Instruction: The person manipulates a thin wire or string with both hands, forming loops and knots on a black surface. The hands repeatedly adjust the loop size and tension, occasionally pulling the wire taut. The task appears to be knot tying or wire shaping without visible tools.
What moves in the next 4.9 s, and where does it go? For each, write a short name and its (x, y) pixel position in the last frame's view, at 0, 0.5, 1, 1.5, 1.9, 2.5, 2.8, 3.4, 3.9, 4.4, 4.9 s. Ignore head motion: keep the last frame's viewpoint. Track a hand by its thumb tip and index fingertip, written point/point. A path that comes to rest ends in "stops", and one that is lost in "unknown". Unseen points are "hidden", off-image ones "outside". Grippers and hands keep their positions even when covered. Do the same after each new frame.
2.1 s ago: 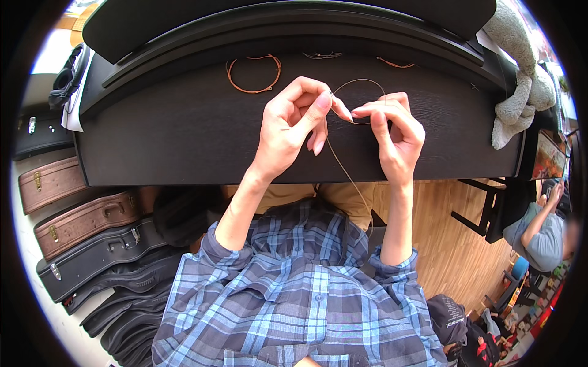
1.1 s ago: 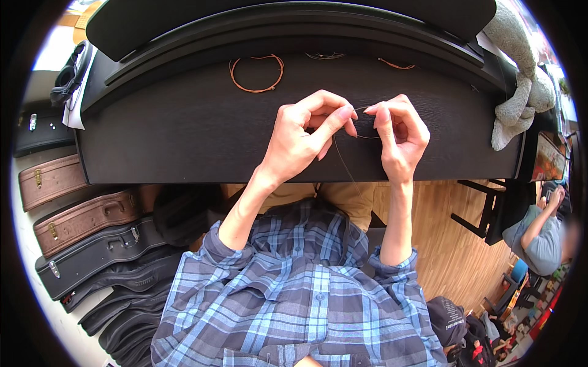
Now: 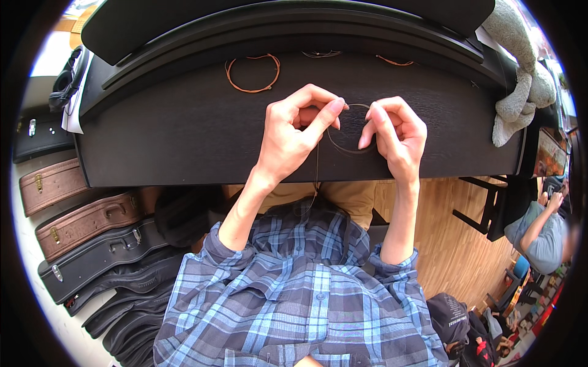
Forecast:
thin bronze guitar string: (349, 150) (354, 151) (362, 160) (352, 158) (352, 146) (353, 141) (354, 143) (355, 140) (358, 142) (356, 144) (351, 148)
left hand: (338, 106)/(339, 107) (344, 115)/(345, 114) (354, 137)/(348, 128) (339, 112)/(340, 108) (329, 100)/(337, 103) (327, 98)/(336, 92) (324, 102)/(319, 93) (337, 109)/(335, 107) (343, 116)/(334, 109) (332, 104)/(328, 105) (320, 95)/(320, 97)
right hand: (371, 113)/(365, 114) (374, 100)/(372, 99) (372, 99)/(371, 98) (371, 102)/(370, 99) (369, 106)/(367, 99) (372, 107)/(371, 98) (373, 104)/(373, 96) (377, 97)/(377, 95) (375, 95)/(376, 94) (371, 97)/(373, 95) (364, 106)/(366, 101)

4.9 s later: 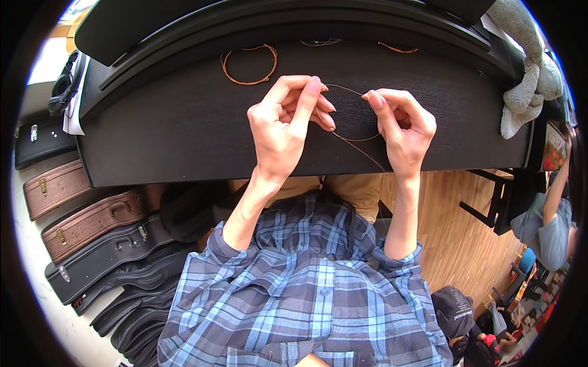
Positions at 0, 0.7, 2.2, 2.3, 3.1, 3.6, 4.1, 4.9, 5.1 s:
thin bronze guitar string: (354, 140) (348, 139) (328, 115) (328, 110) (320, 112) (334, 108) (329, 108) (339, 143) (335, 154)
left hand: (321, 86)/(321, 88) (329, 93)/(330, 92) (272, 82)/(291, 91) (273, 83)/(293, 91) (290, 86)/(314, 96) (287, 85)/(312, 93) (277, 82)/(299, 96) (312, 94)/(322, 107) (316, 94)/(311, 84)
right hand: (367, 97)/(369, 92) (372, 100)/(373, 92) (349, 122)/(356, 113) (351, 117)/(354, 110) (331, 115)/(335, 109) (348, 112)/(359, 94) (348, 112)/(359, 100) (334, 104)/(335, 82) (326, 107)/(326, 89)

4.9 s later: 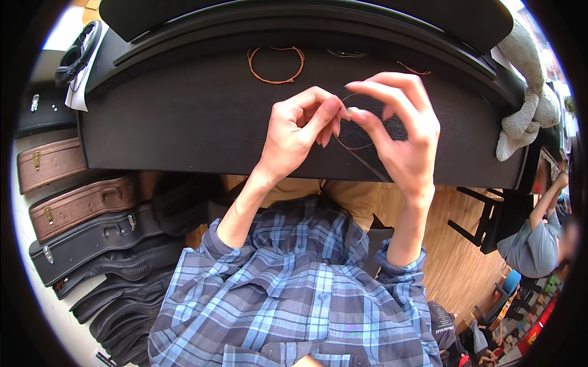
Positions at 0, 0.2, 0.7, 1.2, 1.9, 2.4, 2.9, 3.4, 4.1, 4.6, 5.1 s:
thin bronze guitar string: (353, 149) (348, 159) (340, 159) (363, 143) (363, 143) (361, 146) (356, 135) (355, 137) (358, 140) (360, 140) (358, 127)
left hand: (334, 99)/(341, 113) (337, 100)/(331, 90) (337, 98)/(336, 87) (343, 117)/(339, 111) (346, 125)/(342, 113) (345, 126)/(335, 125) (313, 86)/(343, 96) (330, 100)/(343, 113) (339, 116)/(327, 94) (337, 110)/(328, 109) (328, 95)/(320, 105)
right hand: (354, 111)/(359, 91) (345, 113)/(348, 97) (361, 103)/(366, 103) (399, 99)/(401, 99) (402, 98)/(404, 102) (398, 103)/(401, 105) (391, 98)/(395, 102) (390, 98)/(394, 100) (391, 102)/(396, 102) (390, 107)/(394, 106) (382, 109)/(387, 110)

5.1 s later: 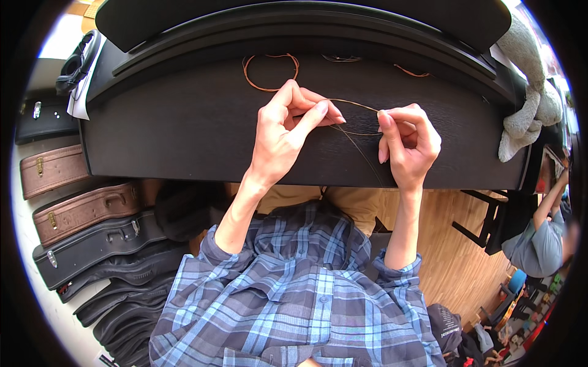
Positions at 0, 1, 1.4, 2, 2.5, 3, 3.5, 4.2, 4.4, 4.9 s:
thin bronze guitar string: (355, 133) (359, 135) (360, 144) (357, 152) (353, 142) (377, 126) (356, 106) (366, 136) (362, 146) (354, 150)
left hand: (324, 102)/(316, 112) (334, 131)/(328, 124) (330, 135)/(341, 122) (309, 152)/(292, 127) (243, 161)/(236, 162) (231, 173)/(224, 159) (235, 147)/(224, 136) (362, 93)/(369, 96) (358, 93)/(369, 97) (353, 91)/(359, 103)
right hand: (379, 114)/(384, 115) (392, 105)/(393, 106) (397, 106)/(397, 106) (404, 106)/(403, 108) (417, 106)/(415, 108) (429, 112)/(427, 114) (416, 113)/(417, 113) (383, 113)/(381, 113) (374, 128)/(375, 126) (368, 128)/(372, 120)

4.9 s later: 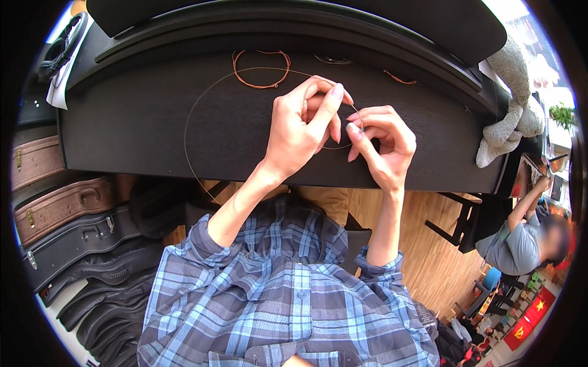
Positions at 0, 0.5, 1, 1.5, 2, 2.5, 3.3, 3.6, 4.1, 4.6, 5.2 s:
thin bronze guitar string: (336, 149) (340, 137) (341, 147) (343, 145) (345, 138) (337, 148) (341, 178) (340, 160) (323, 153) stops
left hand: (340, 89)/(344, 102) (343, 94)/(350, 102) (357, 106)/(355, 104) (356, 107)/(352, 107) (352, 105)/(348, 108) (354, 108)/(352, 112) (358, 156)/(357, 144) (348, 138)/(345, 133) (322, 104)/(329, 97) (320, 104)/(327, 96) (322, 106)/(327, 101)
right hand: (350, 127)/(355, 119) (366, 116)/(367, 113) (372, 117)/(371, 113) (365, 116)/(363, 110) (356, 119)/(357, 110) (360, 119)/(357, 115) (349, 132)/(353, 116) (353, 116)/(357, 109) (342, 128)/(349, 104) (338, 132)/(346, 104) (340, 125)/(344, 104)

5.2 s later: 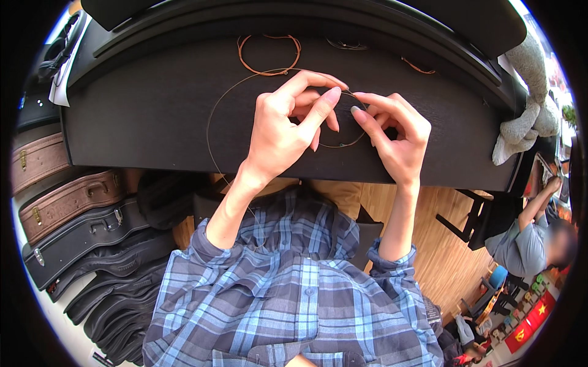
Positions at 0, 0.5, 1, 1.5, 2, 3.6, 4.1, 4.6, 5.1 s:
thin bronze guitar string: (334, 147) (334, 151) (334, 152) (334, 151) (330, 159) (335, 162) (333, 149) (329, 155) (345, 134)
left hand: (336, 94)/(340, 89) (339, 99)/(340, 95) (341, 98)/(340, 94) (341, 97)/(339, 92) (347, 104)/(344, 100) (348, 125)/(338, 107) (346, 108)/(339, 100) (343, 105)/(339, 96) (330, 97)/(333, 97)
right hand: (355, 115)/(359, 92) (352, 115)/(356, 89) (350, 118)/(353, 95) (352, 121)/(354, 96) (355, 122)/(353, 110) (354, 143)/(362, 130) (352, 130)/(355, 120) (359, 126)/(345, 117) (386, 100)/(370, 83)

